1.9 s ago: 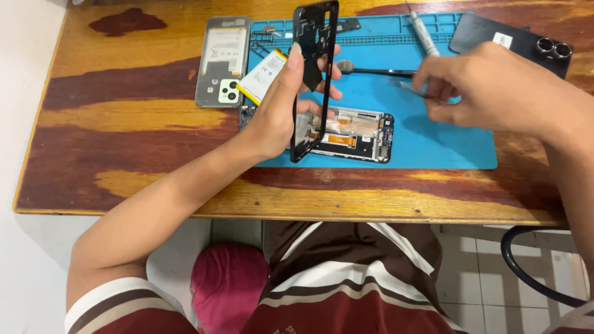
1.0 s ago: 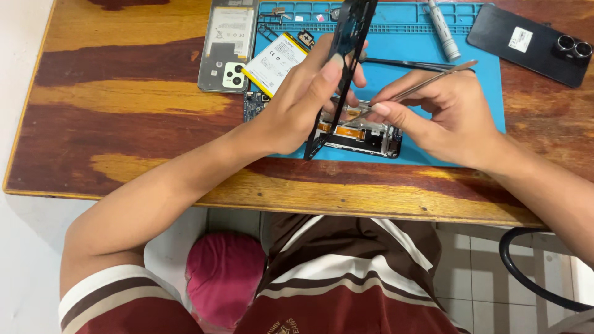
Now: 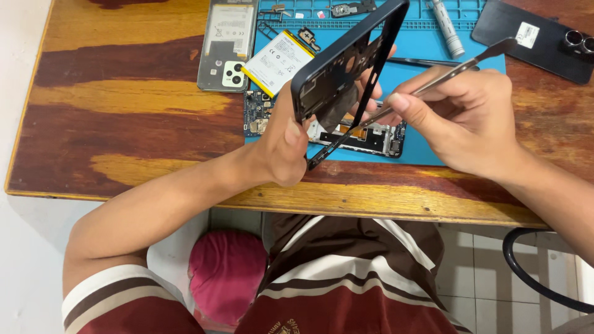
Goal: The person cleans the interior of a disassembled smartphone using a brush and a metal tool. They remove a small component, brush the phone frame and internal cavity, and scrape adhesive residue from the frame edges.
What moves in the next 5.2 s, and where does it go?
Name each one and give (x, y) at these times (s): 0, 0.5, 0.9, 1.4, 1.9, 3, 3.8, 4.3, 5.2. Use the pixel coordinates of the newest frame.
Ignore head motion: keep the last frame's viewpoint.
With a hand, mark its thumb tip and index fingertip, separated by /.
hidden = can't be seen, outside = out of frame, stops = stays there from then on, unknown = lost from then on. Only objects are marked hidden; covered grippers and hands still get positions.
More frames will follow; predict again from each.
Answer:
black plastic phone frame: (345, 85) (344, 97) (352, 102) (357, 131) (355, 121) (358, 119) (359, 119) (360, 111) (310, 88)
metal pry tool: (432, 84) (426, 76) (430, 96) (435, 67) (458, 79) (441, 71) (440, 76) (430, 86) (434, 136)
left hand: (300, 126)/(346, 66) (295, 153)/(368, 83) (296, 167)/(368, 73) (306, 201)/(376, 85) (294, 192)/(375, 75) (297, 197)/(369, 81) (301, 195)/(370, 83) (302, 178)/(372, 76) (237, 129)/(355, 56)
right hand: (397, 98)/(386, 102) (395, 86)/(383, 94) (392, 112)/(380, 113) (401, 91)/(390, 94) (408, 93)/(401, 97) (403, 89)/(396, 96) (401, 94)/(392, 98) (394, 99)/(383, 99) (400, 136)/(395, 130)

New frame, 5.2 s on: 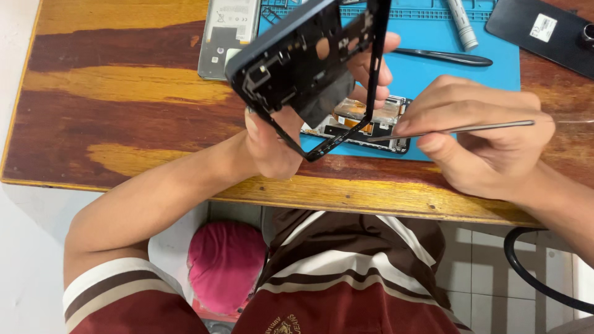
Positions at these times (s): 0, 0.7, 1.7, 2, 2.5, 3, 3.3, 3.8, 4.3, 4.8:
black plastic phone frame: (320, 76) (322, 80) (301, 50) (303, 52) (319, 53) (320, 56) (318, 58) (326, 61) (323, 60) (330, 64)
metal pry tool: (451, 131) (423, 155) (417, 112) (431, 138) (421, 138) (422, 106) (426, 132) (405, 111) (414, 127) (410, 105)
left hand: (241, 119)/(368, 42) (238, 134)/(386, 70) (216, 54)/(342, 23) (209, 51)/(333, 28) (243, 38)/(338, 25) (235, 42)/(353, 48) (232, 40)/(348, 35) (249, 38)/(355, 20) (240, 45)/(350, 27) (256, 52)/(358, 32)
right hand: (414, 130)/(408, 123) (383, 170)/(373, 156) (394, 115)/(373, 123) (391, 146)/(377, 144) (380, 145)/(366, 144) (402, 111)/(383, 119) (391, 141)/(372, 140) (381, 117)/(366, 128) (391, 136)/(371, 133) (389, 115)/(370, 128)

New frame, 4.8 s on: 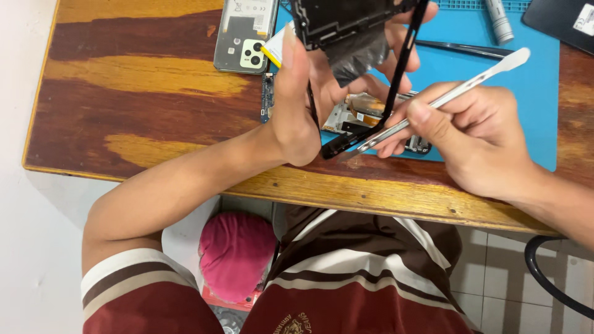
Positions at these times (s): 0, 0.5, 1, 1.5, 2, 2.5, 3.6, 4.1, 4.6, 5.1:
black plastic phone frame: (357, 56) (365, 55) (377, 62) (333, 48) (328, 46) (346, 51) (340, 16) (343, 26) (358, 39) (362, 48)
metal pry tool: (438, 102) (444, 136) (440, 129) (462, 125) (421, 192) (416, 185) (479, 18) (470, 44) outside outside
black cleaning brush: (457, 47) (457, 47) (457, 47) (457, 47) (457, 47) (457, 47) (458, 20) (448, 48) outside outside
left hand: (281, 41)/(388, 22) (295, 48)/(393, 29) (311, 71)/(400, 48) (230, 32)/(384, 22) outside/(394, 7) outside/(383, 25) outside outside outside/(404, 9) outside/(404, 30)
right hand: (415, 112)/(393, 126) (403, 142)/(388, 139) (410, 136)/(390, 136) (424, 129)/(401, 128) (394, 189)/(384, 166) (395, 194)/(379, 162) (475, 36)/(487, 13) (463, 56)/(479, 49) outside outside/(541, 10)

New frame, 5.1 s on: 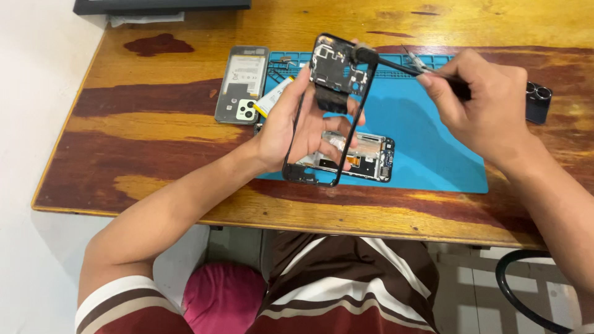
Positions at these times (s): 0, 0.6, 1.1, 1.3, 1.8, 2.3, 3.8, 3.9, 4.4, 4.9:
black plastic phone frame: (330, 106) (340, 112) (343, 115) (347, 116) (301, 75) (310, 80) (255, 70) (239, 84) (246, 85) (237, 145)
metal pry tool: (429, 71) (406, 108) (409, 100) (414, 82) (370, 157) (400, 136) (415, 100) (408, 100) (375, 126) (410, 96)
black cleaning brush: (412, 73) (383, 108) (386, 105) (393, 93) (345, 156) (377, 145) (394, 107) (390, 105) (361, 128) (394, 93)
metal phone chassis: (351, 154) (351, 154) (351, 154) (351, 154) (351, 154) (351, 154) (351, 154) (351, 154) (349, 146) (362, 132)
left hand: (303, 64)/(358, 95) (304, 77)/(363, 91) (313, 77)/(369, 99) (314, 82)/(371, 99) (251, 62)/(326, 68) (261, 58)/(334, 71) (282, 78)/(239, 69) (266, 83)/(221, 77) (273, 81)/(222, 58) (330, 107)/(328, 68)
right hand: (425, 76)/(442, 84) (395, 113)/(402, 121) (400, 110)/(409, 113) (404, 95)/(409, 107) (351, 168)/(364, 179) (384, 147)/(393, 146) (406, 109)/(421, 110) (398, 115)/(421, 112) (377, 176)/(382, 124) (399, 153)/(403, 130)

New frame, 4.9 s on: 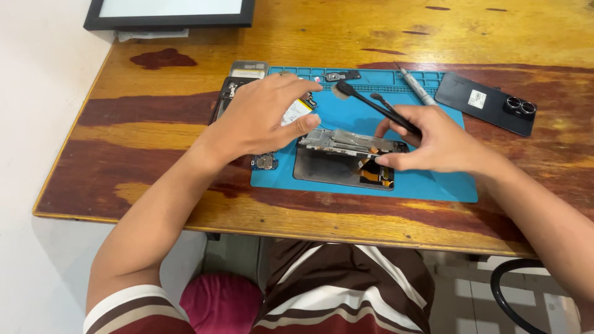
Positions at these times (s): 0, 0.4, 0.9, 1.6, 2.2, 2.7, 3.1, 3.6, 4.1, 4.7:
metal pry tool: (394, 112) (413, 80) (376, 127) (382, 122) (354, 134) (434, 92) (436, 104) (438, 143) (418, 136) (409, 129)
black cleaning brush: (379, 109) (401, 68) (367, 125) (365, 117) (345, 134) (424, 95) (428, 110) (431, 157) (406, 144) (403, 130)
metal phone chassis: (351, 145) (372, 110) (285, 87) (244, 72) (255, 76) (267, 89) (289, 114) (284, 113) (278, 110) (272, 100)
display panel with orange flex cable: (342, 171) (342, 171) (343, 166) (357, 138) (341, 132) (343, 130) (343, 130) (343, 130) (343, 130) (387, 122)
left hand: (320, 120)/(318, 86) (328, 123)/(340, 88) (257, 36)/(291, 41) (202, 8)/(252, 30) (215, 16)/(266, 39) (240, 28)/(285, 51) (283, 55)/(321, 84) (279, 52)/(315, 81) (271, 46)/(307, 77) (259, 36)/(294, 66)
right hand: (385, 165)/(389, 144) (422, 119)/(418, 117) (372, 184)/(371, 140) (362, 161)/(400, 140) (340, 177)/(370, 135) (432, 98)/(440, 101) (436, 112)/(436, 113) (445, 152)/(442, 156) (422, 153)/(415, 151) (404, 150)/(411, 131)

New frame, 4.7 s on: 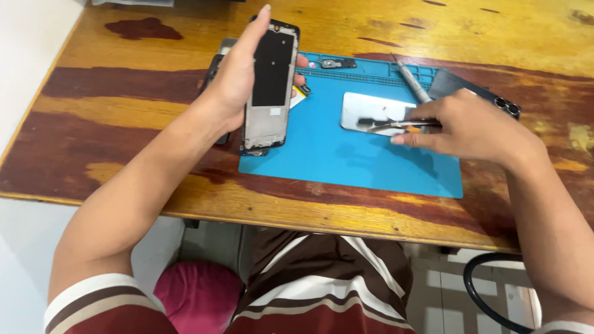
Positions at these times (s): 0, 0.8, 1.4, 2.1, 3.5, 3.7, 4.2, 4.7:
metal pry tool: (407, 123) (340, 152) (331, 166) (338, 143) (332, 171) (355, 147) (368, 167) (395, 165)
black cleaning brush: (401, 124) (336, 143) (324, 162) (333, 135) (323, 165) (349, 137) (356, 162) (381, 169)
metal phone chassis: (272, 83) (271, 74) (268, 68) (267, 68) (282, 80) stops
left hand: (264, 12)/(297, 48) (258, 16)/(284, 33) (260, 16)/(282, 23) (263, 21)/(282, 27) (274, 38)/(300, 36) (278, 38)/(303, 35) (279, 37)/(302, 38) (280, 41)/(303, 46)
right hand: (401, 143)/(408, 126) (353, 162)/(323, 141) (340, 165)/(311, 153) (350, 152)/(323, 135) (343, 173)/(314, 160) (366, 157)/(338, 131) (374, 175)/(342, 167) (386, 175)/(362, 169)

